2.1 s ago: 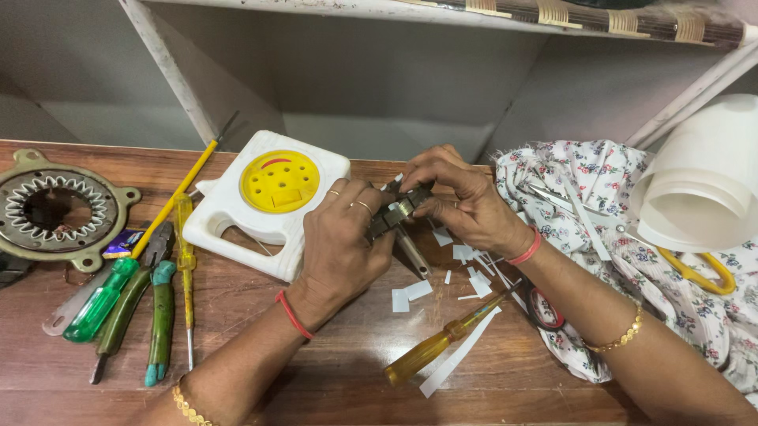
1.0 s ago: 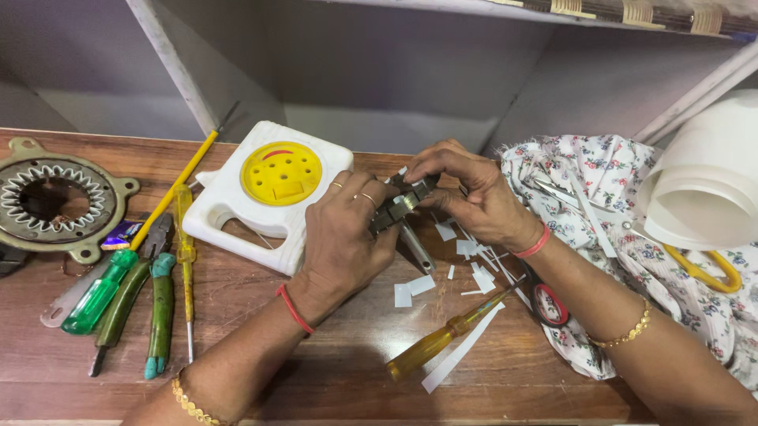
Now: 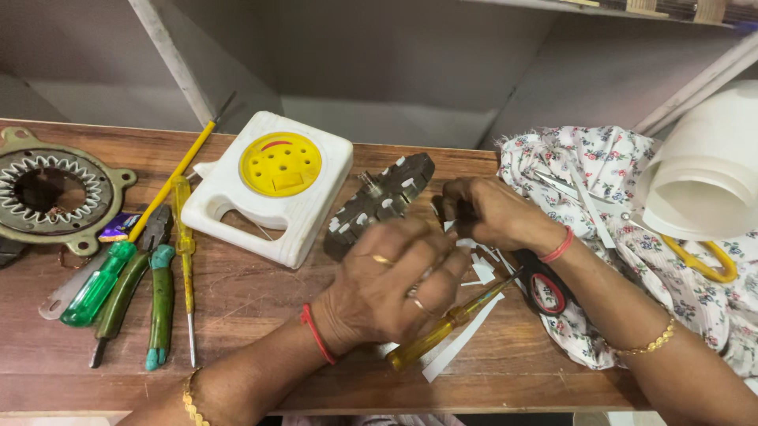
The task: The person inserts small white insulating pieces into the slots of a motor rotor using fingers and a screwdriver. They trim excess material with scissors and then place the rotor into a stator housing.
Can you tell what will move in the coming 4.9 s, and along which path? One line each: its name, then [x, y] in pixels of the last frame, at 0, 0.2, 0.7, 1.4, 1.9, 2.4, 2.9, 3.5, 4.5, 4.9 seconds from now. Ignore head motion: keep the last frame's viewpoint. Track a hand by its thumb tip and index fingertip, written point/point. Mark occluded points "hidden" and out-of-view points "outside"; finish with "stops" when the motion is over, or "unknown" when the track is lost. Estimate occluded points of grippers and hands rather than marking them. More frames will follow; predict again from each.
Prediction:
slotted motor rotor with shaft: [383, 204] [383, 204] [383, 204] [383, 204] [383, 204] [383, 204] [402, 193] [397, 186] [403, 196] [405, 199]
small white insulating piece: hidden hidden [444, 235] [445, 234] [445, 242] [450, 248] [449, 198] [430, 169] [436, 180] [437, 186]
left hand: [451, 273]/[457, 252] [459, 293]/[458, 273] [445, 245]/[450, 255] [447, 250]/[447, 252] [441, 249]/[444, 244] [446, 255]/[441, 255] [399, 212]/[394, 157] [400, 196]/[378, 198] [409, 210]/[379, 218] [412, 213]/[377, 221]
right hand: [456, 234]/[459, 218] [446, 239]/[459, 229] [460, 251]/[462, 242] [458, 245]/[460, 240] [452, 248]/[453, 233] [458, 252]/[452, 249] [453, 207]/[452, 210] [432, 179]/[437, 181] [441, 185]/[448, 193] [442, 188]/[446, 193]

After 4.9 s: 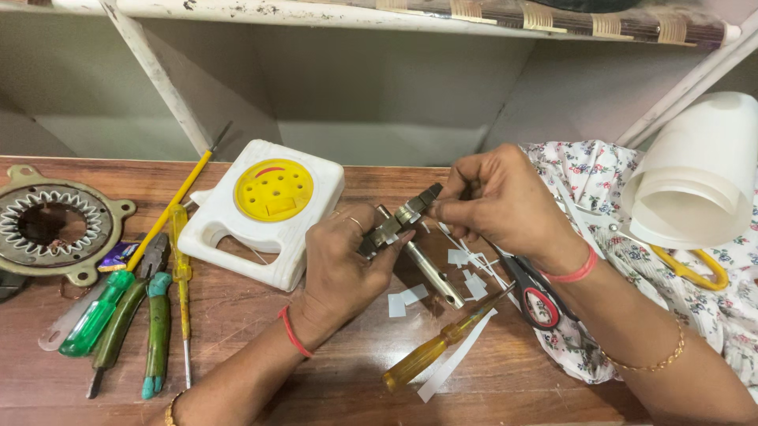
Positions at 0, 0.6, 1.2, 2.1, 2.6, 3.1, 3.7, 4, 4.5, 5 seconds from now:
slotted motor rotor with shaft: [400, 219] [403, 218] [408, 220] [406, 218] [405, 218] [399, 213] [398, 225] [390, 218] [381, 202] [383, 198]
left hand: [406, 234]/[372, 242] [403, 234]/[376, 238] [406, 237]/[377, 243] [403, 234]/[375, 242] [404, 233]/[374, 242] [401, 227]/[375, 234] [394, 286]/[389, 215] [382, 239]/[375, 212] [378, 217]/[361, 205] [380, 214]/[360, 209]
right hand: [436, 208]/[440, 212] [439, 227]/[457, 210] [437, 229]/[421, 204] [439, 213]/[424, 195] [437, 214]/[425, 194] [422, 220]/[412, 199] [451, 201]/[421, 184] [427, 208]/[400, 182] [453, 241]/[446, 228] [461, 260]/[460, 246]

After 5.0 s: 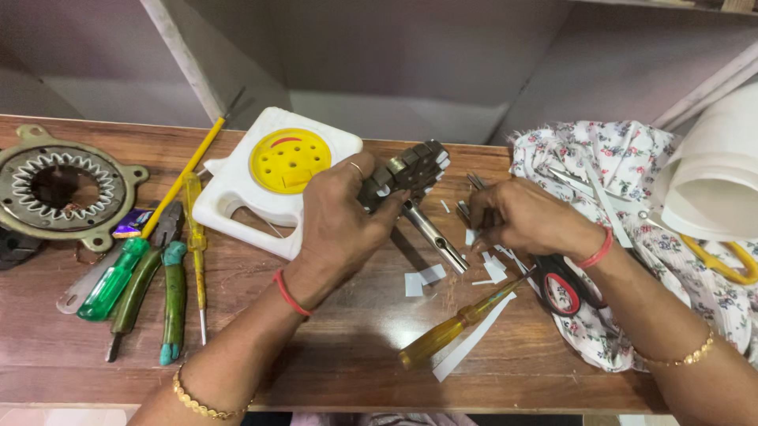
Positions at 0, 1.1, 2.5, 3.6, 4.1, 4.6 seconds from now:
slotted motor rotor with shaft: [403, 176] [410, 188] [395, 176] [401, 177] [402, 181] [413, 190]
black and red scissors: [545, 263] [545, 263] [540, 255] [425, 172] stops
left hand: [400, 192]/[380, 187] [413, 200]/[395, 180] [398, 186]/[380, 156] [405, 190]/[384, 171] [405, 197]/[382, 175] [415, 206]/[399, 172]
right hand: [479, 243]/[478, 229] [488, 247]/[482, 226] [508, 235]/[517, 216] [441, 195]/[434, 191] [467, 179]/[457, 177] [488, 244]/[483, 229]

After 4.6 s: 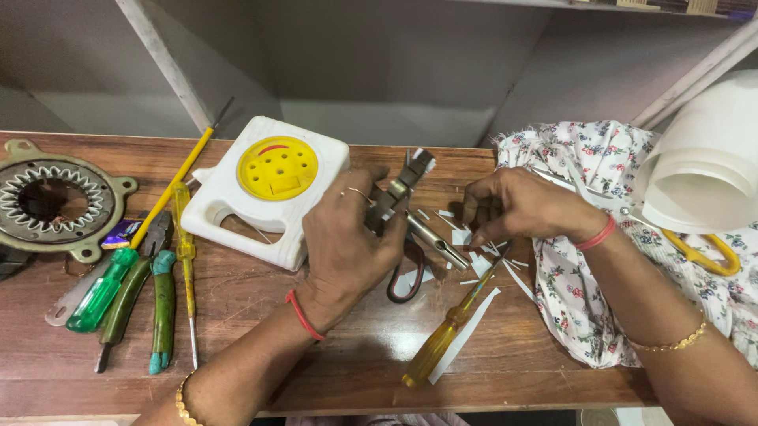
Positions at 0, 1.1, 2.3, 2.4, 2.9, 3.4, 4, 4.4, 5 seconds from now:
slotted motor rotor with shaft: [398, 192] [433, 198] stops
small white insulating piece: hidden hidden [480, 236] [486, 236] [473, 235] [456, 221] [452, 225] [453, 234] [463, 199]
left hand: [399, 207]/[381, 174] [476, 340]/[489, 309] [464, 307]/[477, 274] [471, 307]/[486, 273] [455, 255]/[469, 212] [443, 237]/[446, 222] [442, 243]/[444, 230] [457, 242]/[451, 222] [434, 265]/[416, 207]
right hand: [475, 244]/[469, 229] [473, 237]/[472, 228] [481, 240]/[482, 232] [490, 237]/[489, 226] [493, 226]/[485, 210] [478, 233]/[467, 203] [475, 241]/[457, 202] [472, 231]/[465, 227] [474, 210]/[471, 197]

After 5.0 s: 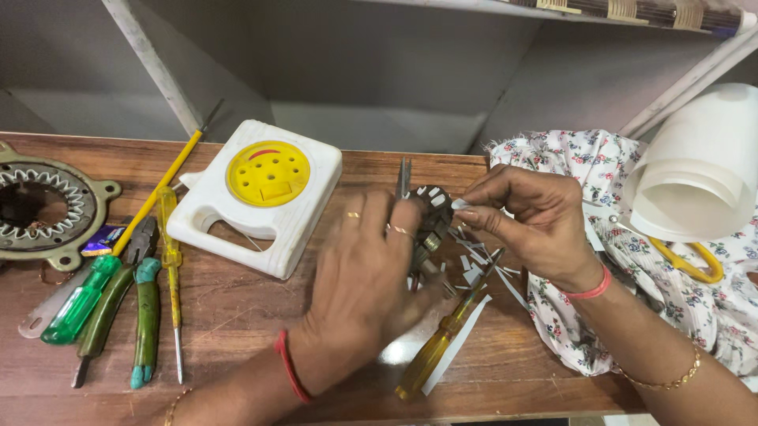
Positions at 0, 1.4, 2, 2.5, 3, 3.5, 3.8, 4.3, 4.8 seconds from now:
slotted motor rotor with shaft: [426, 227] [381, 177] [385, 180] [386, 181] [385, 182] [391, 187] [394, 193] [393, 192] [380, 181]
small white insulating piece: [459, 205] [399, 172] [404, 172] [403, 175] [403, 176] [409, 185] [412, 191] [410, 189] hidden
left hand: [429, 272]/[412, 213] [371, 203]/[361, 190] [373, 206]/[362, 197] [372, 208]/[363, 197] [372, 208]/[360, 201] [374, 213]/[360, 204] [380, 214]/[365, 205] [377, 215]/[366, 204] [364, 199]/[365, 173]
right hand: [470, 216]/[467, 203] [405, 181]/[407, 178] [407, 179]/[409, 175] [406, 182]/[410, 179] [403, 184]/[418, 181] [410, 208]/[401, 157] [407, 211]/[400, 179] [399, 204]/[401, 176] [441, 285]/[440, 262]

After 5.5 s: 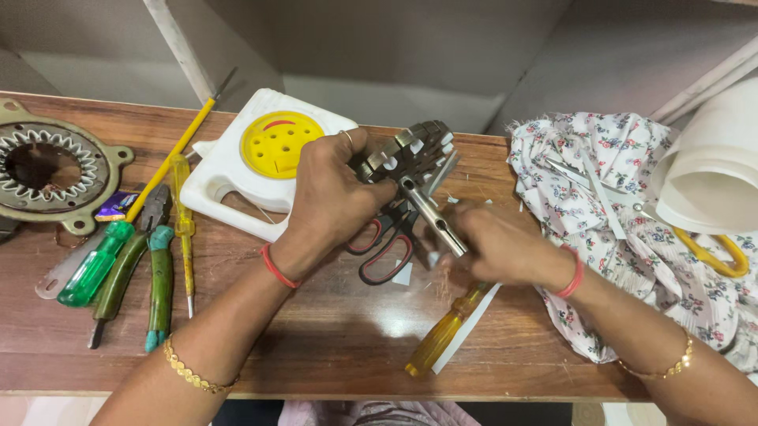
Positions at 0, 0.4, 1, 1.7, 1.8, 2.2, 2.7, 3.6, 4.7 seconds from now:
slotted motor rotor with shaft: [402, 160] [413, 174] [430, 203] [400, 214] stops
black and red scissors: [404, 220] [406, 236] stops
amber-handled screwdriver: [457, 314] [457, 314] [457, 314] [457, 314] [457, 314] [457, 314] [469, 302] [490, 293] [488, 283]
left hand: [386, 183]/[379, 170] [401, 192]/[385, 184] [412, 231]/[414, 193] [467, 361]/[476, 341] [466, 357]/[471, 342] [458, 352]/[472, 335] [479, 384]/[472, 366] [461, 357]/[464, 348] [453, 351]/[465, 334]
right hand: [458, 261]/[449, 248] [468, 238]/[455, 219] [477, 239]/[470, 233] [465, 243]/[472, 215] [462, 245]/[472, 219] [468, 243]/[468, 228] [445, 267]/[435, 255] [476, 266]/[440, 259] [480, 220]/[470, 216]

